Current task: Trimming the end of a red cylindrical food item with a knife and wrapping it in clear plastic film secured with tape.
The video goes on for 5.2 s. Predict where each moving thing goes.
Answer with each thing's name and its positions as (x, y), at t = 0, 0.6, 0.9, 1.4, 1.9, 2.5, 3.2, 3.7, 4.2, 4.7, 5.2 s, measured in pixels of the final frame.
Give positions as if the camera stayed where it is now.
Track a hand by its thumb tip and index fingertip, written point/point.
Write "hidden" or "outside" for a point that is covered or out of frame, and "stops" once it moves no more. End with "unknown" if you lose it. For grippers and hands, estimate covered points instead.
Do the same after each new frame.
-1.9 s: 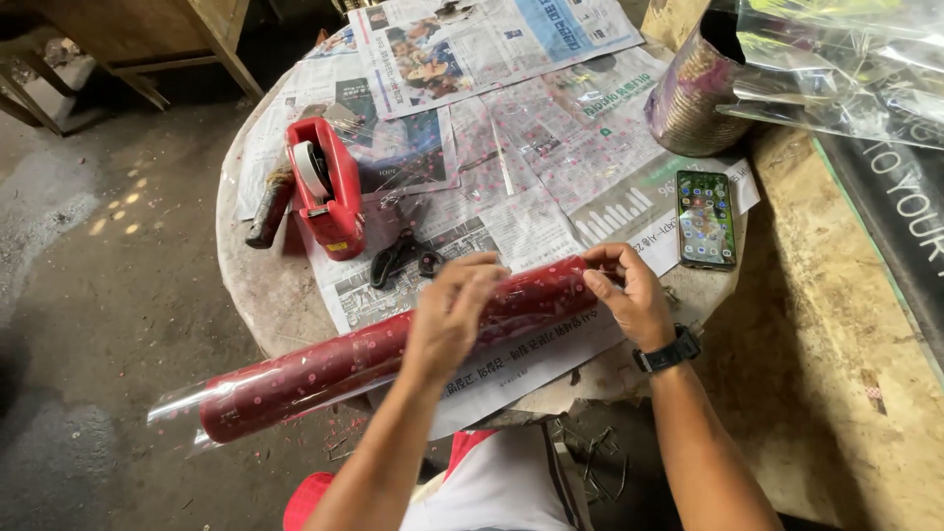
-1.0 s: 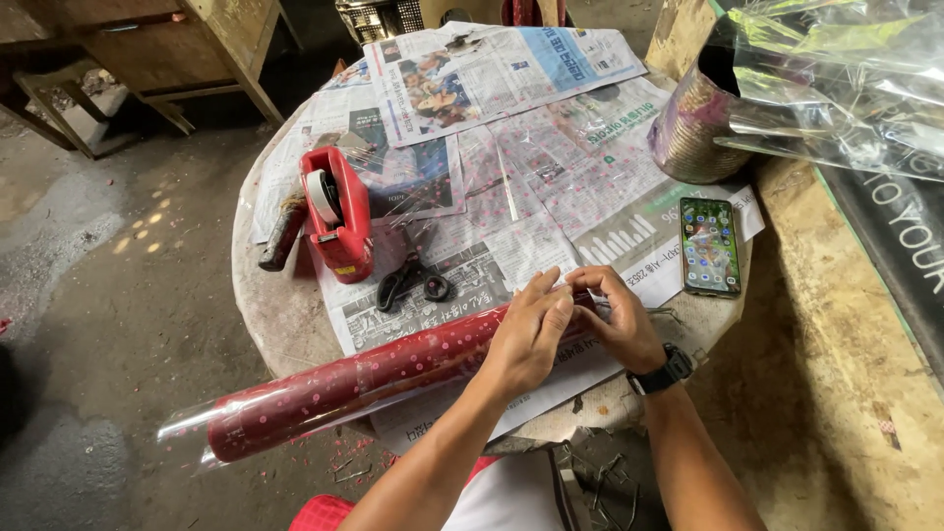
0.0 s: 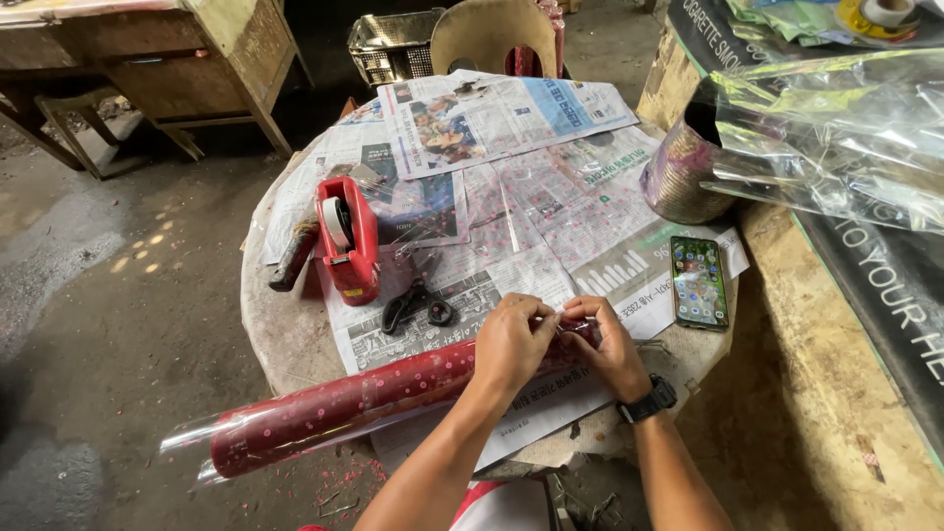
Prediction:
red cylinder wrapped in clear dotted film: (398, 389) (397, 394) (396, 391) (396, 396) (403, 404) (399, 431) outside outside outside outside outside
left hand: (556, 322)/(553, 319) (548, 316)/(545, 317) (546, 316)/(544, 316) (565, 364)/(539, 317) (345, 453)/(313, 401) (292, 504)/(318, 461) outside outside outside outside outside
right hand: (559, 335)/(568, 314) (563, 333)/(569, 316) (575, 322)/(567, 316) (584, 319)/(572, 319) (544, 378)/(538, 341) (519, 434)/(484, 371) outside outside outside outside outside

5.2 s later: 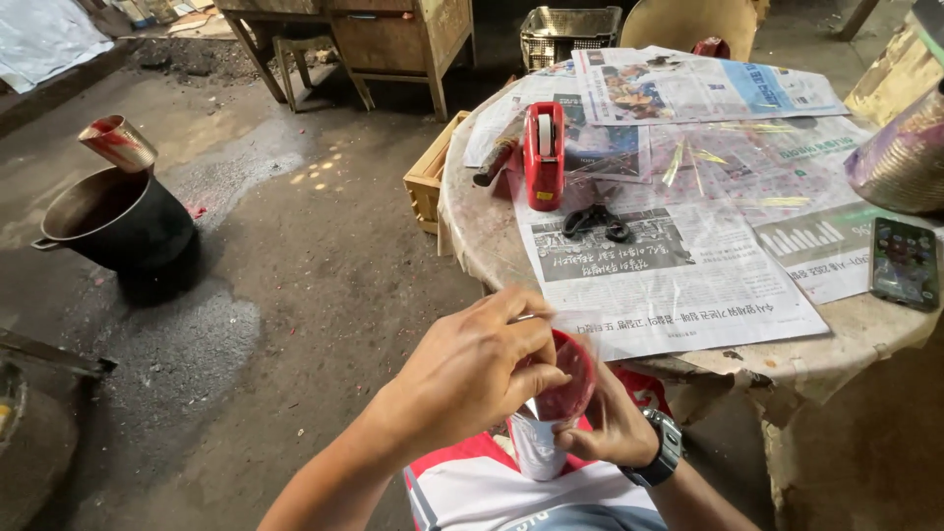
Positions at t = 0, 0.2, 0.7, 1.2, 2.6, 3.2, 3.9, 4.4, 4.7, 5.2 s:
red cylinder wrapped in clear dotted film: (555, 395) (539, 390) (532, 389) (519, 407) (561, 404) (543, 407) (556, 408) (554, 404) (555, 405) (558, 394)
left hand: (560, 376)/(541, 364) (546, 371)/(526, 360) (534, 376)/(506, 374) (510, 356)/(482, 284) (558, 433)/(560, 376) (535, 447)/(506, 380) (551, 452)/(544, 427) (555, 428)/(553, 418) (560, 410)/(550, 411) (563, 390)/(553, 374)
right hand: (558, 435)/(549, 332) (560, 458)/(594, 362) (538, 433)/(522, 416) (531, 448)/(523, 410) (600, 417)/(582, 394) (571, 449)/(542, 390) (566, 448)/(546, 402) (563, 446)/(553, 403) (556, 435)/(559, 407) (574, 410)/(576, 387)

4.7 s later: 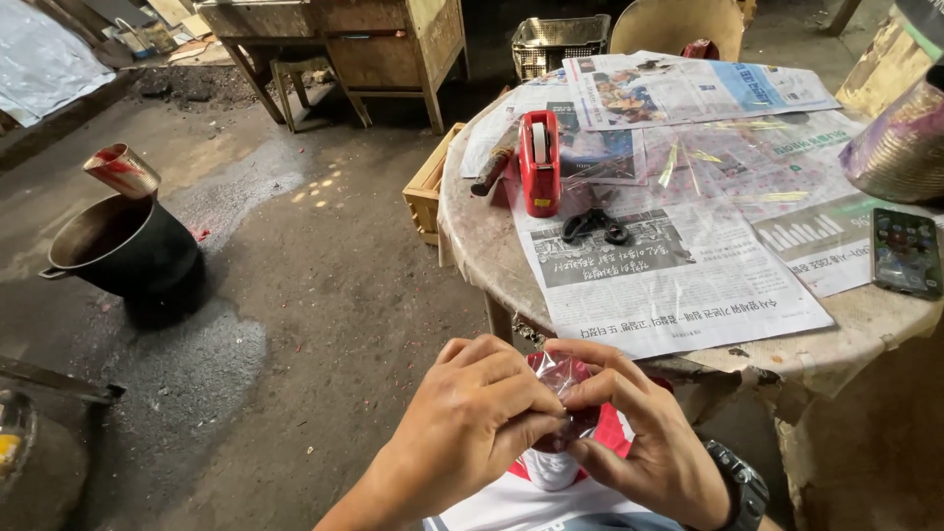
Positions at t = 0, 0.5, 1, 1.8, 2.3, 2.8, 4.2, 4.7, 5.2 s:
red cylinder wrapped in clear dotted film: (561, 413) (563, 401) (547, 419) (546, 428) (548, 422) (558, 373) hidden (609, 302) (606, 301)
strip of clear tape: hidden hidden hidden hidden hidden hidden (541, 146) (552, 157) (536, 182)
left hand: (566, 417)/(555, 419) (567, 397)/(558, 381) (564, 402)/(532, 365) (551, 382)/(545, 388) (544, 446)/(542, 420) (565, 423)/(560, 376) (553, 154)/(547, 162) (550, 164)/(558, 171) (545, 186)/(547, 195)
right hand: (563, 443)/(564, 414) (580, 416)/(581, 394) (580, 446)/(587, 381) (581, 460)/(556, 427) (583, 470)/(553, 430) (590, 417)/(573, 381) unknown

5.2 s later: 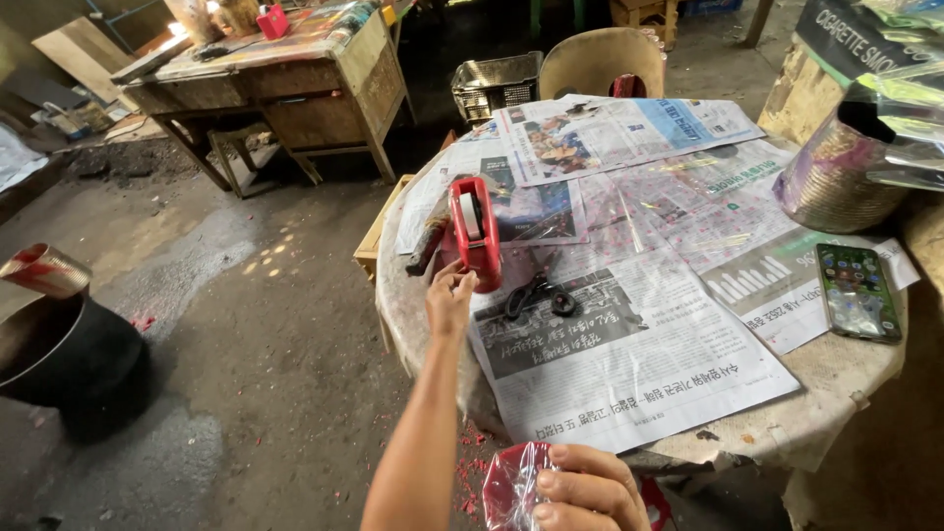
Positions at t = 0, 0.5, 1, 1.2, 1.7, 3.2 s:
red cylinder wrapped in clear dotted film: (516, 488) outside outside outside outside outside
strip of clear tape: (463, 270) (422, 510) outside outside outside outside
left hand: (473, 273)/(478, 281) outside outside outside outside (425, 526)/(430, 516)
right hand: (553, 524)/(539, 513) outside outside outside outside outside

